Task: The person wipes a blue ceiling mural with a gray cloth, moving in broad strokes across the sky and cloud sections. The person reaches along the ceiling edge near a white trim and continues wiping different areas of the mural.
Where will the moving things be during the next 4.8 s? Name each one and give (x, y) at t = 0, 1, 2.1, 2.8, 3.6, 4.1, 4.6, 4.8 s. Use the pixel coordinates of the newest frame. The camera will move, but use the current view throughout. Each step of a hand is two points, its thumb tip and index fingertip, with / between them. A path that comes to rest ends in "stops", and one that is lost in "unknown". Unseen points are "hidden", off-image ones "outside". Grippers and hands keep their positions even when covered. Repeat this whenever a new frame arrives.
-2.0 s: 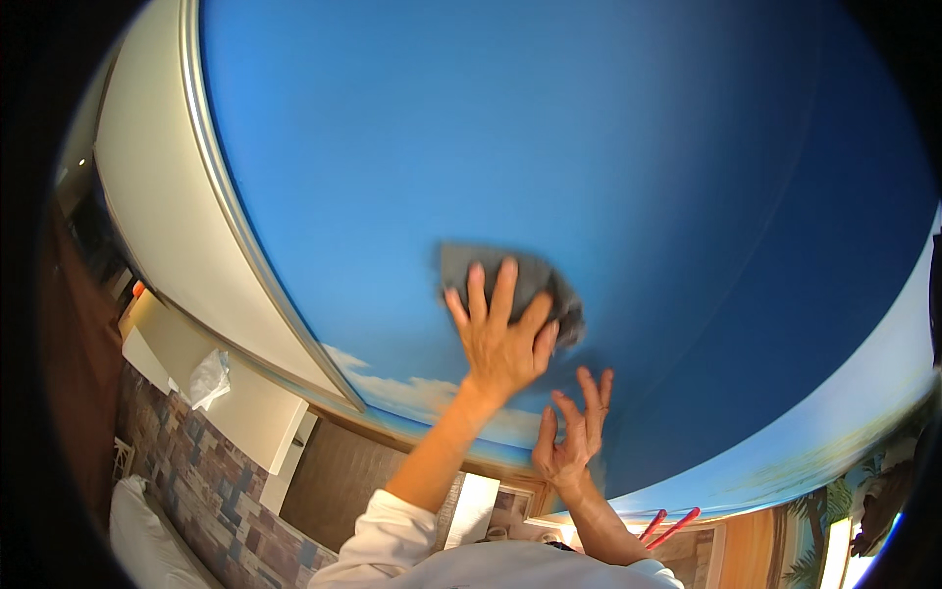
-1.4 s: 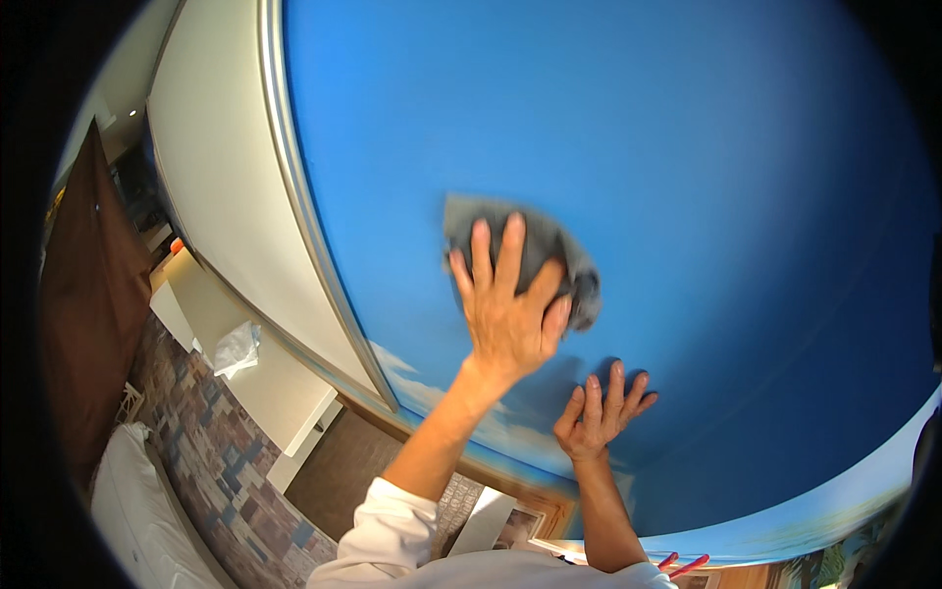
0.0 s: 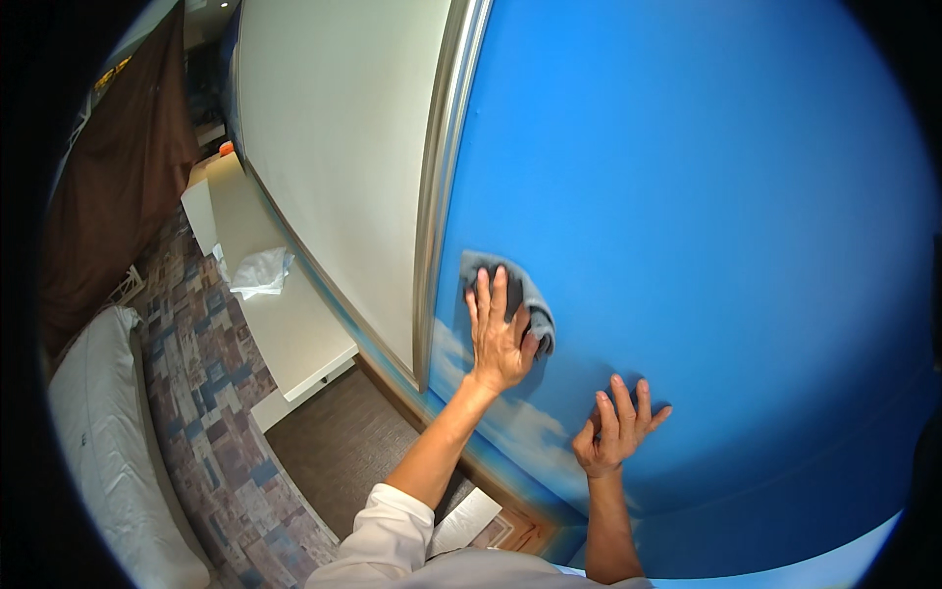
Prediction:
gray cloth: (505, 299) (463, 388) (541, 363) (549, 423) (589, 443) (673, 429) (740, 430) (819, 388)
left hand: (544, 336)/(536, 292) (471, 387)/(457, 372) (568, 378)/(562, 356) (569, 435)/(571, 419) (605, 465)/(610, 456) (674, 459)/(684, 453) (722, 461)/(741, 455) (802, 436)/(824, 422)
right hand: (607, 412)/(599, 393) (602, 415)/(589, 409) (579, 491)/(572, 487) (590, 504)/(585, 498) (613, 506)/(608, 501) (637, 521)/(637, 517) (640, 530)/(644, 528) (644, 534)/(646, 533)

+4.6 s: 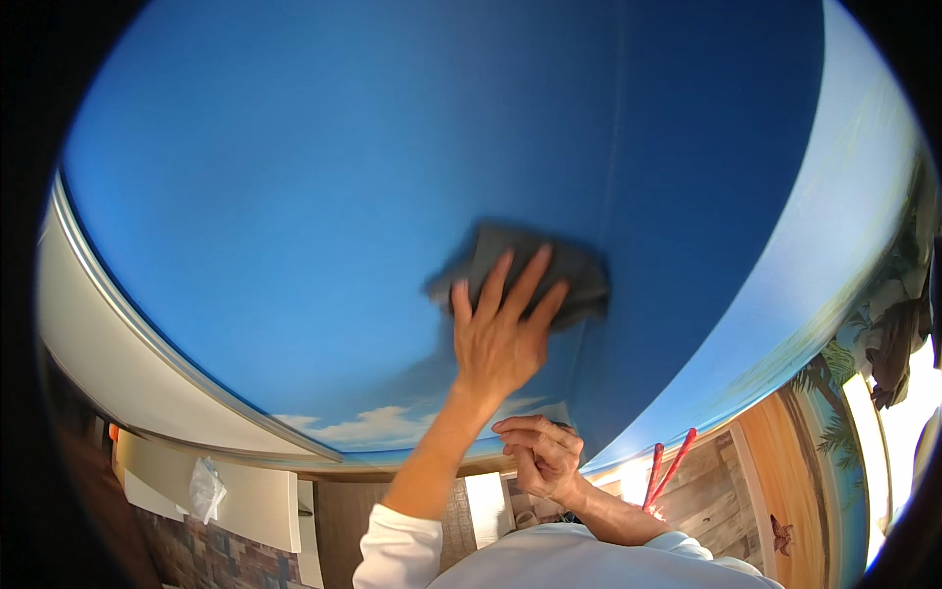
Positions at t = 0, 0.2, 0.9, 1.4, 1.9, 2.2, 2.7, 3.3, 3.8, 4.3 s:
gray cloth: (523, 275) (529, 173) (541, 403) (550, 249) (521, 146) (383, 157) (179, 263) (214, 338) (232, 320) (311, 354)
left hand: (535, 314)/(549, 292) (569, 227)/(580, 191) (553, 428)/(561, 402) (569, 299)/(586, 256) (564, 197)/(569, 152) (437, 198)/(432, 159) (220, 264)/(197, 230) (235, 339)/(200, 335) (254, 314)/(226, 294) (351, 348)/(314, 317)
right hand: (518, 437)/(509, 437) (524, 437)/(516, 439) (530, 448)/(520, 448) (532, 445)/(517, 449) (491, 444)/(476, 445) (455, 437)/(440, 438) (452, 385)/(436, 394) (460, 395)/(444, 401) (494, 402)/(480, 407) (485, 415)/(470, 420)

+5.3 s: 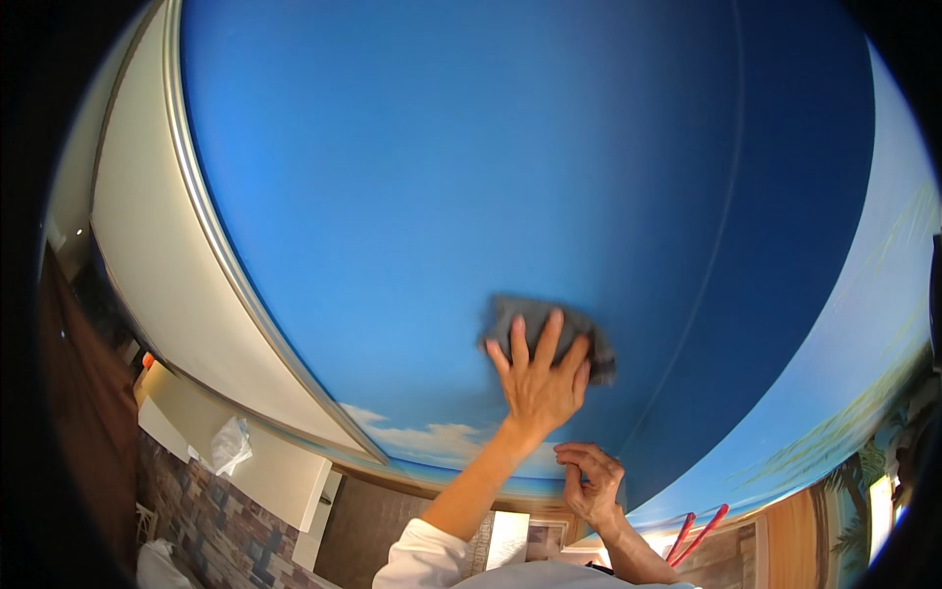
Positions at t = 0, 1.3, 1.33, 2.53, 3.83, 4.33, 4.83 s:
gray cloth: (549, 334) (629, 335) (626, 349) (528, 432) (441, 415) (401, 342) (406, 412)
left hand: (574, 363)/(559, 339) (642, 367)/(657, 342) (639, 381)/(653, 357) (554, 445)/(548, 433) (469, 413)/(436, 395) (442, 347)/(399, 323) (424, 408)/(393, 402)
right hand: (573, 458)/(562, 458) (579, 480)/(569, 477) (576, 483)/(566, 479) (572, 483)/(561, 482) (561, 436)/(556, 423) (548, 438)/(542, 430) (530, 432)/(524, 425)

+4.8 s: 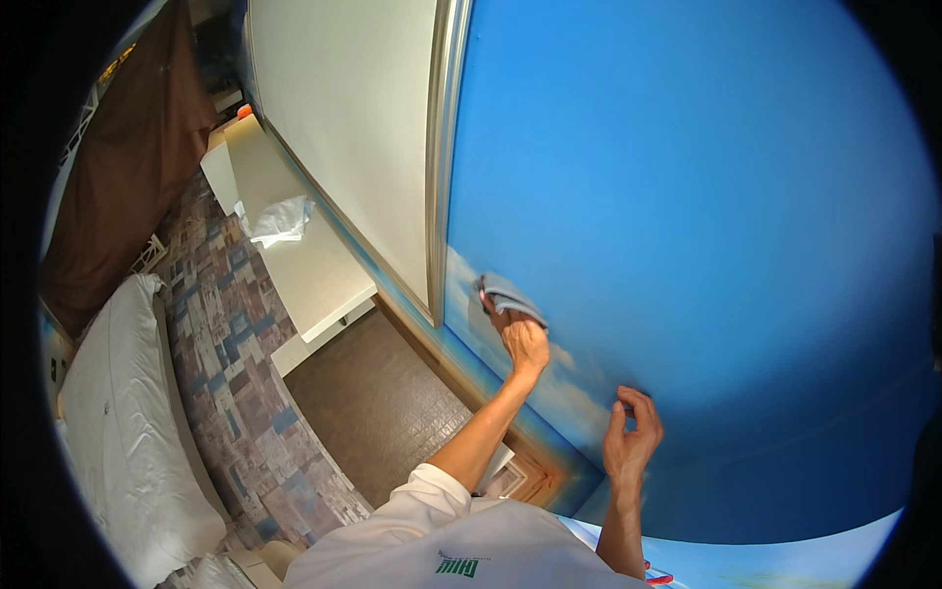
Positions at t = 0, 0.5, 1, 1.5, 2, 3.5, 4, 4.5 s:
gray cloth: (509, 299) (488, 259) (494, 189) (465, 312) (451, 339) (547, 322) (519, 393) (587, 348)
left hand: (529, 307)/(503, 281) (505, 268)/(480, 242) (512, 207)/(508, 190) (471, 316)/(455, 307) (452, 334)/(449, 334) (576, 352)/(534, 307) (517, 380)/(533, 378) (601, 381)/(603, 363)
right hand: (621, 405)/(621, 394) (609, 400)/(609, 390) (612, 401)/(609, 392) (608, 406)/(605, 397) (608, 409)/(604, 401) (584, 423)/(584, 411) (553, 461)/(551, 441) (560, 473)/(561, 464)

